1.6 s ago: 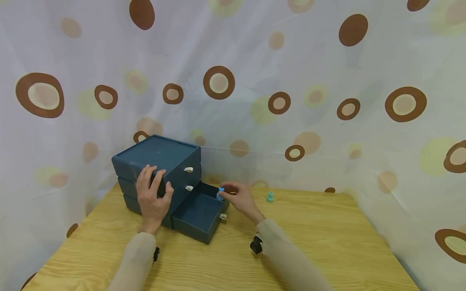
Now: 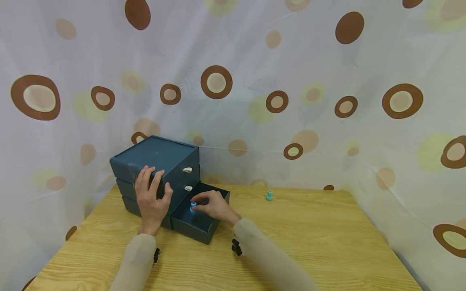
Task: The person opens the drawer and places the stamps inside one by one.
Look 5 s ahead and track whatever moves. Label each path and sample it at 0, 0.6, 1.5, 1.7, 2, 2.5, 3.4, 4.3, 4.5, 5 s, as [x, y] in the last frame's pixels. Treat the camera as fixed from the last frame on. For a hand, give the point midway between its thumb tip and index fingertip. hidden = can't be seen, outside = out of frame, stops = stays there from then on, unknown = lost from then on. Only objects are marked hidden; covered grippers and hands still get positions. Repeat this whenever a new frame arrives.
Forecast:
small blue stamp: [194, 207] [194, 214] stops
right hand: [199, 202] [200, 208] [202, 203] [206, 201] [214, 200] [228, 195] [253, 201] [276, 192] stops

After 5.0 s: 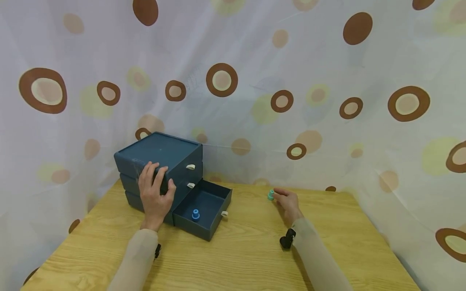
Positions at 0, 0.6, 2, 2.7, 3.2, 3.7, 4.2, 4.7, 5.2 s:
small green stamp: [271, 195] [268, 198] [236, 192] [219, 190] [216, 191] [209, 191] [207, 195] [205, 202] [204, 204]
right hand: [277, 190] [272, 192] [242, 185] [226, 185] [222, 186] [216, 186] [213, 190] stops

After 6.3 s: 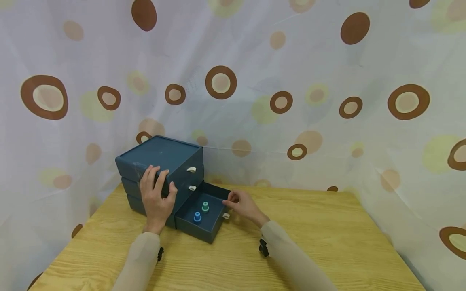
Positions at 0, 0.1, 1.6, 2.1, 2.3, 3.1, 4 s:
small blue stamp: [197, 217] [197, 217] [189, 213] [181, 211] [179, 211] hidden hidden
small green stamp: [205, 206] [205, 206] [197, 204] [189, 202] [187, 202] hidden hidden
dark blue drawer with white pull tab: [204, 213] [204, 213] [199, 212] [195, 211] [193, 210] [190, 207] [189, 206]
right hand: [231, 201] [231, 201] [223, 209] [214, 206] [212, 205] [204, 203] [200, 202]

